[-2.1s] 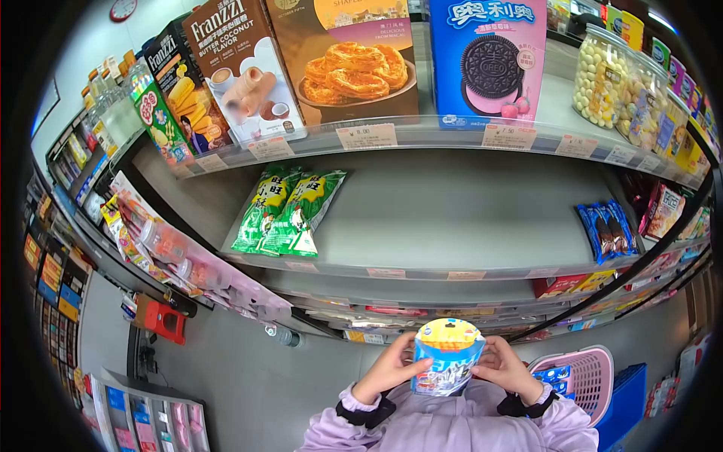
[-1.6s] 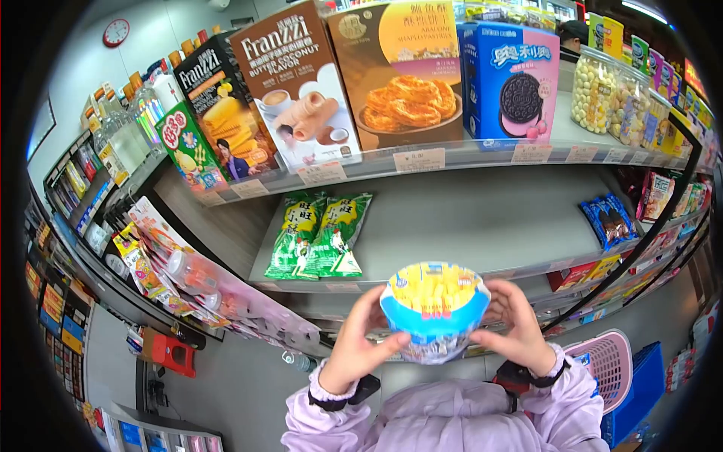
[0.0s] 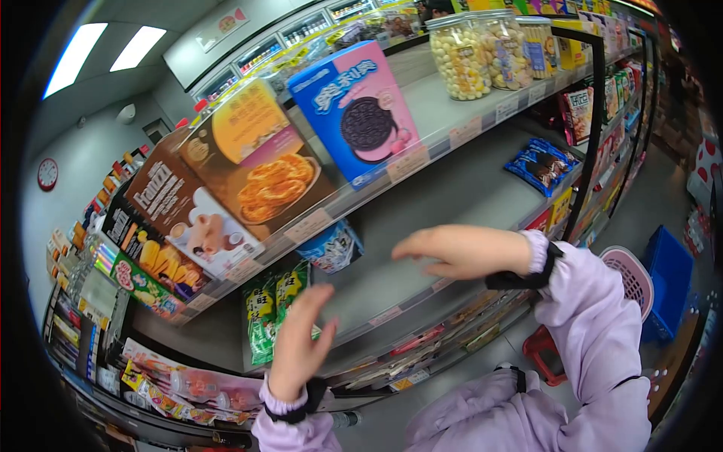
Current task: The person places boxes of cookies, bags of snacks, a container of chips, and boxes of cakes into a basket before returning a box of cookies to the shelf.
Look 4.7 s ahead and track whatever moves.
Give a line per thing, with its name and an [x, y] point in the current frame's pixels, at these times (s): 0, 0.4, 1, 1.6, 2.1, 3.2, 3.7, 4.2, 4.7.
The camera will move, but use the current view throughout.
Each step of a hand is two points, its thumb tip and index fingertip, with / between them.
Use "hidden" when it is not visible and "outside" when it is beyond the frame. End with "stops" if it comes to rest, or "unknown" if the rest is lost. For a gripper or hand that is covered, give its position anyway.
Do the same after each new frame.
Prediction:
blue fries snack cup: hidden hidden hidden [497, 306] [451, 319] [332, 265] [329, 259] stops
left hand: [336, 320]/[329, 291] [459, 323]/[456, 305] [462, 261]/[449, 253] [486, 336]/[466, 319] [440, 369]/[393, 333] [332, 299]/[309, 287] [322, 291]/[272, 264] [448, 361]/[451, 333] [441, 278]/[433, 276]
right hand: [425, 275]/[397, 255] [500, 285]/[496, 264] [484, 255]/[485, 236] [528, 323]/[517, 301] [499, 348]/[487, 302] [356, 282]/[364, 248] [358, 286]/[361, 249] [476, 311]/[468, 299] [471, 258]/[470, 247]

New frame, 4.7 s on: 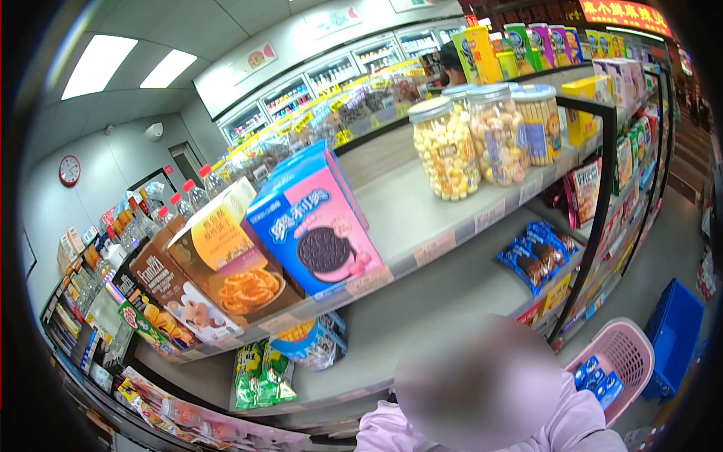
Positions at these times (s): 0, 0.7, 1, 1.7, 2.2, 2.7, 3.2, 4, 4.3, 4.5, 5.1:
blue fries snack cup: hidden hidden hidden [358, 421] [313, 363] stops
red choco pie box: [531, 315] [531, 315] [531, 315] [531, 315] [531, 315] [531, 315] [531, 315] [520, 318] [520, 321] [518, 330] [484, 389]
left hand: [424, 357]/[418, 352] [433, 359]/[427, 358] [440, 392]/[431, 386] outside/[323, 427] [309, 397]/[278, 373] [296, 405]/[261, 380] outside/[391, 435] [515, 340]/[498, 322] [520, 342]/[503, 320] [516, 356]/[492, 335] [464, 418]/[446, 391]
right hand: [458, 339]/[459, 327] [463, 345]/[463, 336] [465, 386]/[469, 361] [391, 447]/[382, 407] [335, 387]/[340, 355] [341, 394]/[342, 368] [450, 418]/[454, 397] [530, 327]/[544, 299] [533, 331]/[541, 304] [531, 350]/[542, 318] [521, 415]/[512, 383]

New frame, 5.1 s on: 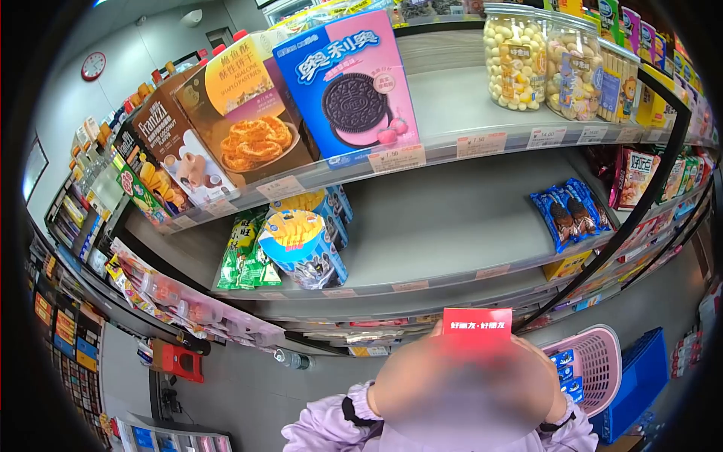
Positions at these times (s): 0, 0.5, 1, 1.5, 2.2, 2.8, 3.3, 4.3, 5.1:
red choco pie box: [477, 333] [413, 221] [393, 206] [393, 195] stops
red choco pie box: hidden hidden hidden hidden hidden [491, 317] [454, 318] [397, 230] [396, 218]
left hand: [447, 358]/[441, 319] [400, 260]/[373, 215] [390, 236]/[361, 203] [473, 327]/[484, 311] [515, 274]/[511, 265] [482, 348]/[482, 328] [434, 368]/[424, 326] [388, 268]/[374, 235] [407, 320]/[408, 297]
right hand: [504, 379]/[510, 337] [445, 266]/[454, 211] [418, 245]/[428, 197] [516, 302]/[523, 278] [523, 272]/[531, 252] [512, 339]/[517, 312] [494, 367]/[506, 326] [427, 280]/[434, 238] [487, 323]/[479, 306]

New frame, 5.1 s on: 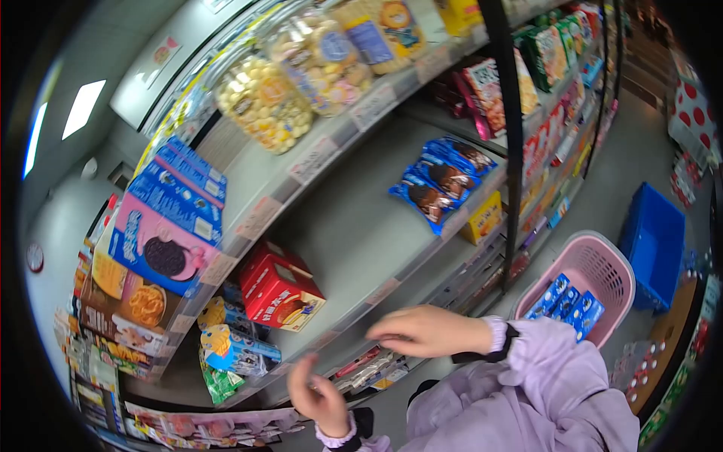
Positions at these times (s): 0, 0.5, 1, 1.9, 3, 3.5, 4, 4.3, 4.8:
red choco pie box: [269, 259] [269, 259] [269, 259] [269, 259] [269, 259] [269, 259] [262, 272] stops
red choco pie box: [282, 294] [282, 294] [282, 294] [282, 294] [282, 294] [282, 294] [272, 282] stops
red choco pie box: hidden hidden hidden [412, 324] [278, 321] [273, 321] [284, 315] stops
left hand: [320, 374]/[304, 358] [417, 284]/[410, 277] [424, 250]/[420, 247] [416, 362]/[381, 336] [295, 351]/[251, 331] [273, 340]/[243, 328] [242, 318]/[247, 296] stops
right hand: [388, 347]/[373, 335] [432, 246]/[428, 237] [431, 244]/[427, 233] [443, 360]/[441, 312] [318, 348]/[288, 301] [288, 314]/[281, 254] [237, 273]/[245, 260] stops

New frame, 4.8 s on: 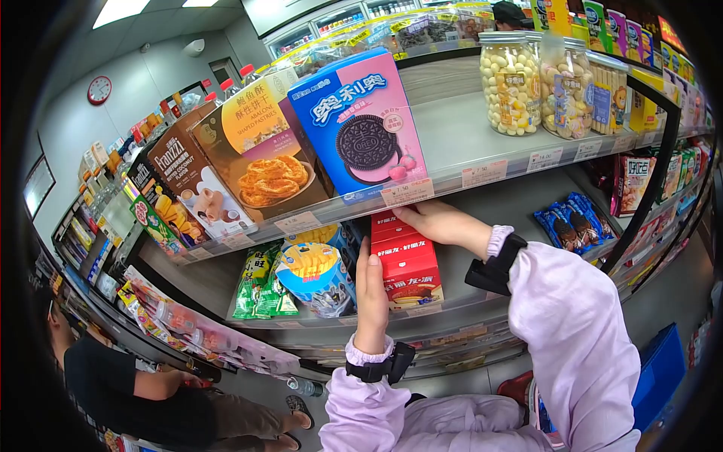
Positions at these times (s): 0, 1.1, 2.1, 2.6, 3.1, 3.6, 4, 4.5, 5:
yellow custard pie box: hidden [579, 275] [551, 330] [498, 218] [487, 205] stops
yellow custard pie box: hidden hidden hidden hidden hidden hidden [562, 283] [557, 321] [505, 242]
left hand: [369, 255]/[370, 236] [555, 304]/[545, 277] [527, 366]/[523, 317] [493, 250]/[472, 214] [510, 323]/[527, 298] [535, 322]/[541, 306] [549, 316]/[530, 279] [529, 361]/[524, 297] [495, 278]/[472, 239]
right hand: [393, 209]/[395, 201] [566, 292]/[600, 268] [562, 357]/[574, 331] [525, 237]/[527, 210] [551, 324]/[547, 307] [553, 251]/[565, 239] [564, 280]/[592, 261] [571, 358]/[596, 307] [520, 284]/[538, 234]

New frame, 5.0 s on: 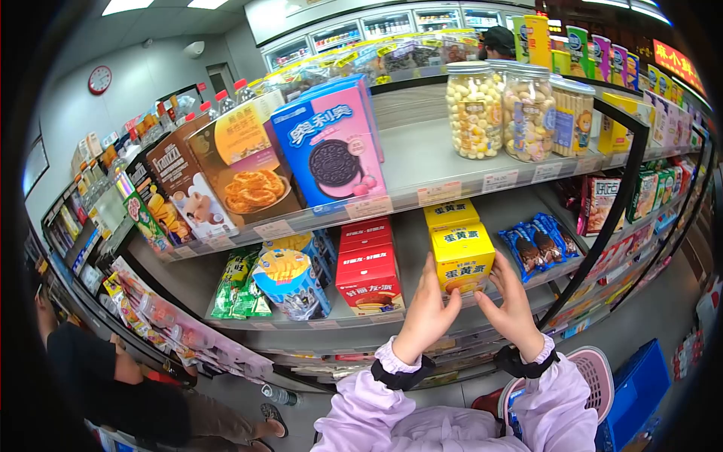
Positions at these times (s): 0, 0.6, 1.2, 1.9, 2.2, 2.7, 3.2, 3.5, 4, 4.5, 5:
small blue Oreo box: hidden hidden hidden hidden hidden [538, 420] [538, 420] [538, 420] [545, 414] [542, 418] [524, 378]
left hand: [454, 290]/[432, 253] [444, 391]/[455, 376] [386, 399]/[397, 386] [347, 404]/[360, 396] [353, 405]/[365, 396] [422, 427]/[433, 415] [500, 432]/[510, 422] [514, 417]/[520, 412] [498, 419]/[501, 413] [511, 423]/[517, 411] [518, 398]/[518, 368]
right hand: [477, 295]/[495, 250] [485, 398]/[482, 390] [425, 411]/[423, 405] [383, 430]/[385, 423] [389, 431]/[391, 424] [462, 441]/[461, 433] [535, 435]/[542, 420] [529, 442]/[529, 411] [526, 433]/[523, 428] [547, 427]/[552, 408] [538, 386]/[540, 352]

